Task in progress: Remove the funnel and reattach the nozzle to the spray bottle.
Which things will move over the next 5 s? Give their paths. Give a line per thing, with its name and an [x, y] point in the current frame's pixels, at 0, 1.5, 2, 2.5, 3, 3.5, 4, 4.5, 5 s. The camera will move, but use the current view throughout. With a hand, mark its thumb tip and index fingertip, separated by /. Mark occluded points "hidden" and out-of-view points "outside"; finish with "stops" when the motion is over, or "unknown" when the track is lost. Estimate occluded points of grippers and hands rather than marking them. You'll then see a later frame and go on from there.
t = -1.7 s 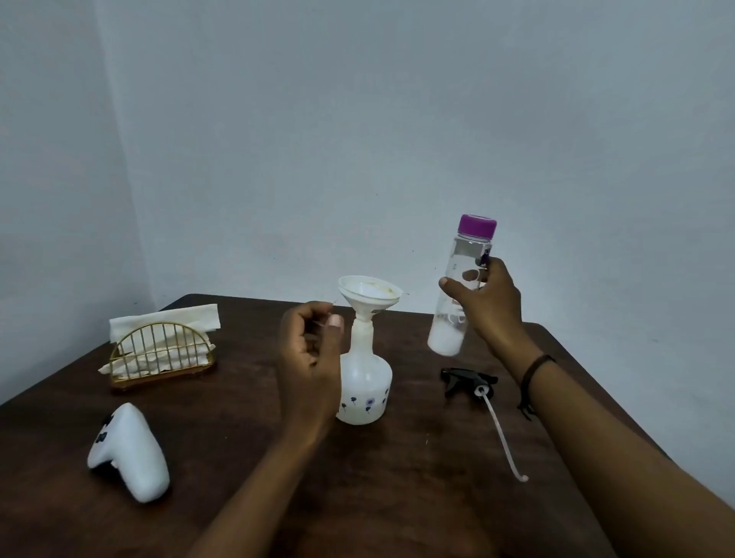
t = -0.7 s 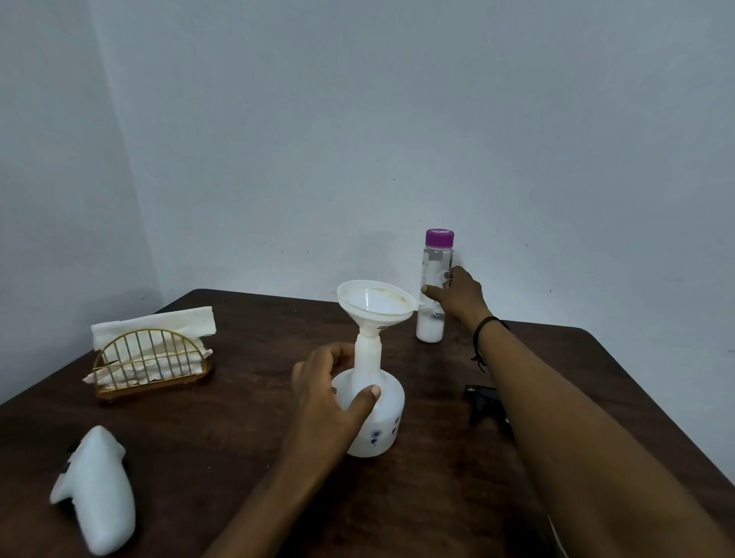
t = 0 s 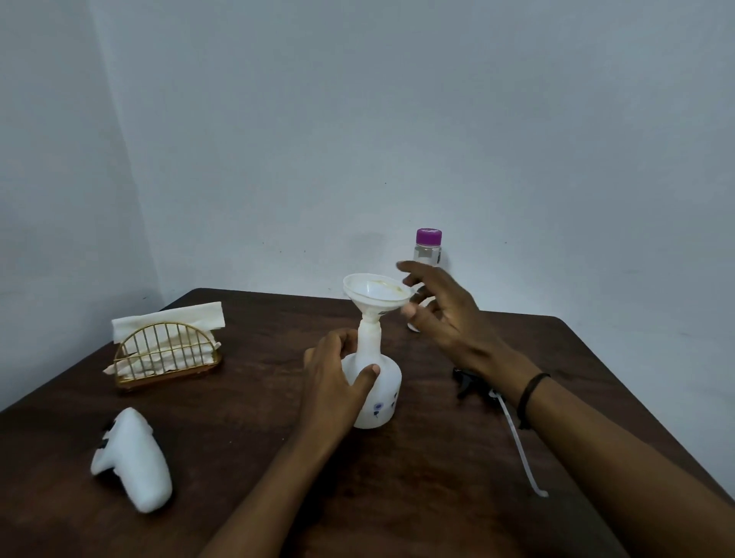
white plastic funnel: [376, 296] [473, 304] [450, 310] [446, 325] stops
black spray nozzle with tube: [471, 383] [471, 383] [471, 383] [471, 383] [468, 383] [456, 297] [431, 250] [420, 154] [387, 150]
right hand: [403, 303]/[396, 268] [484, 301]/[492, 321] [460, 316]/[466, 327] [462, 354]/[485, 348] [475, 387]/[486, 381] [466, 290]/[488, 288] [448, 261]/[465, 259] [430, 193]/[452, 167] [406, 194]/[428, 164]

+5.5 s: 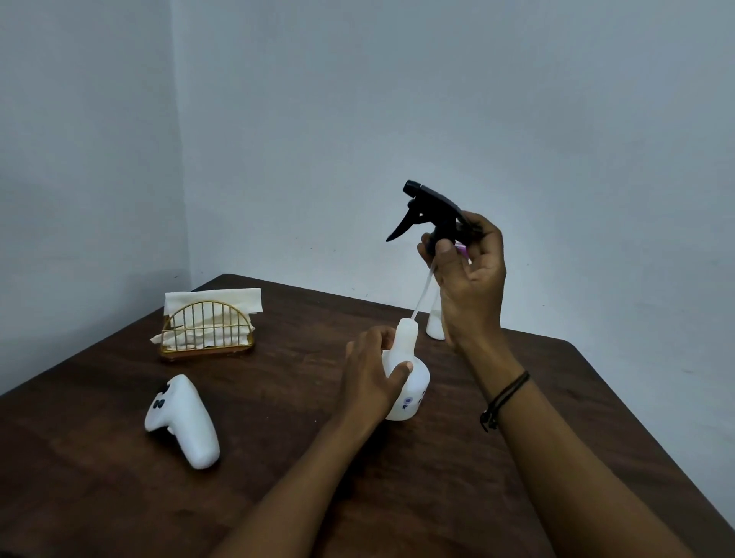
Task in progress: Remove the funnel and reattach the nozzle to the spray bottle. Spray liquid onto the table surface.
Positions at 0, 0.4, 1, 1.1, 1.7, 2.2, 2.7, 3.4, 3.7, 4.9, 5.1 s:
black spray nozzle with tube: [435, 209] [412, 273] [406, 300] [407, 299] [409, 299] [408, 299] [408, 300] [414, 302] [417, 303] [449, 334] [469, 349]
white spray bottle: [405, 381] [405, 380] [405, 382] [404, 382] [401, 383] [400, 383] [398, 385] [400, 388] [401, 389] [515, 432] [579, 446]
left hand: [411, 359]/[392, 334] [409, 360]/[394, 336] [408, 353]/[393, 338] [408, 353]/[392, 338] [406, 354]/[392, 339] [406, 354]/[392, 339] [404, 355]/[392, 340] [412, 359]/[393, 351] [411, 356]/[404, 351] [358, 351]/[362, 360] [353, 356]/[357, 368]
right hand: [440, 243]/[456, 222] [419, 298]/[428, 278] [400, 321]/[400, 310] [397, 324]/[398, 313] [406, 324]/[409, 320] [403, 322]/[397, 319] [398, 323]/[394, 320] [397, 323]/[399, 323] [400, 323]/[403, 322] [437, 365]/[438, 371] [468, 383]/[474, 393]

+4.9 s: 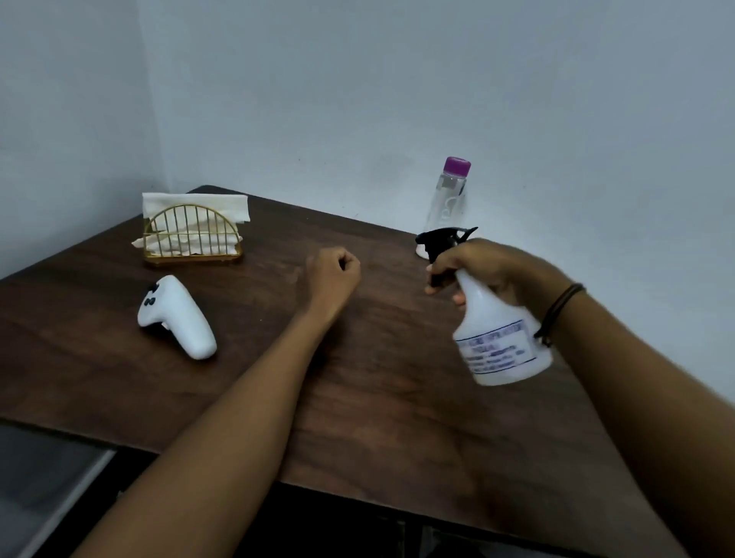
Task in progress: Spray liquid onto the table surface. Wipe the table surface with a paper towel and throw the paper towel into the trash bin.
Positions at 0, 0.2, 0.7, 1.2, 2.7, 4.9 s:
black spray nozzle with tube: [443, 244] [462, 258] [473, 272] [470, 266] [538, 235] [530, 237]
white spray bottle: [497, 334] [555, 343] [605, 355] [608, 344] [499, 311] [502, 308]
white paper towel: [195, 206] [195, 206] [195, 206] [195, 206] [195, 206] [281, 164]
left hand: [350, 261]/[354, 271] [345, 266]/[349, 279] [342, 268]/[346, 280] [344, 270]/[347, 281] [359, 282]/[365, 292] [346, 269]/[349, 277]
right hand: [430, 273]/[430, 280] [458, 290]/[463, 299] [476, 310]/[497, 323] [467, 303]/[486, 321] [508, 248]/[512, 245] [324, 184]/[320, 184]

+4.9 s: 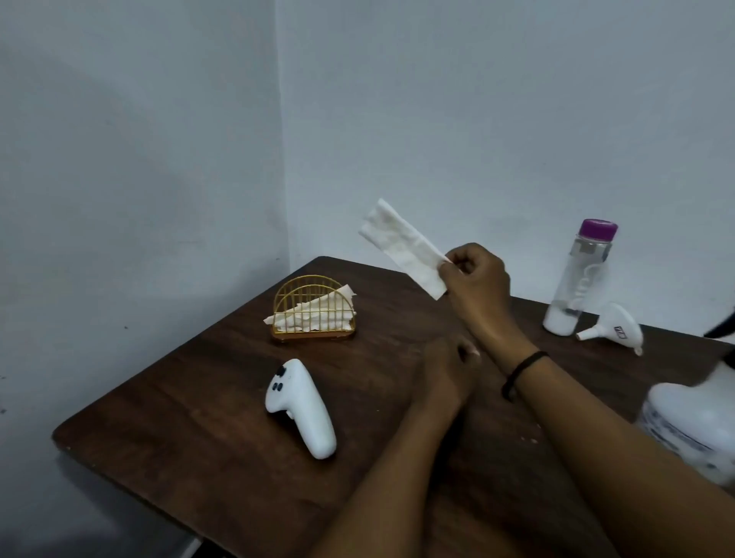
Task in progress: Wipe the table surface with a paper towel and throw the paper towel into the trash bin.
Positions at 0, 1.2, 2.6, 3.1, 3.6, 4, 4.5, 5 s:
white paper towel: [405, 247] [565, 421] [652, 459] outside hidden hidden hidden hidden
left hand: [470, 353]/[474, 363] [482, 350]/[487, 340] [526, 381]/[534, 381] [566, 407]/[578, 408] unknown
right hand: [448, 264]/[444, 265] [593, 429]/[584, 433] [669, 457]/[640, 444] outside unknown

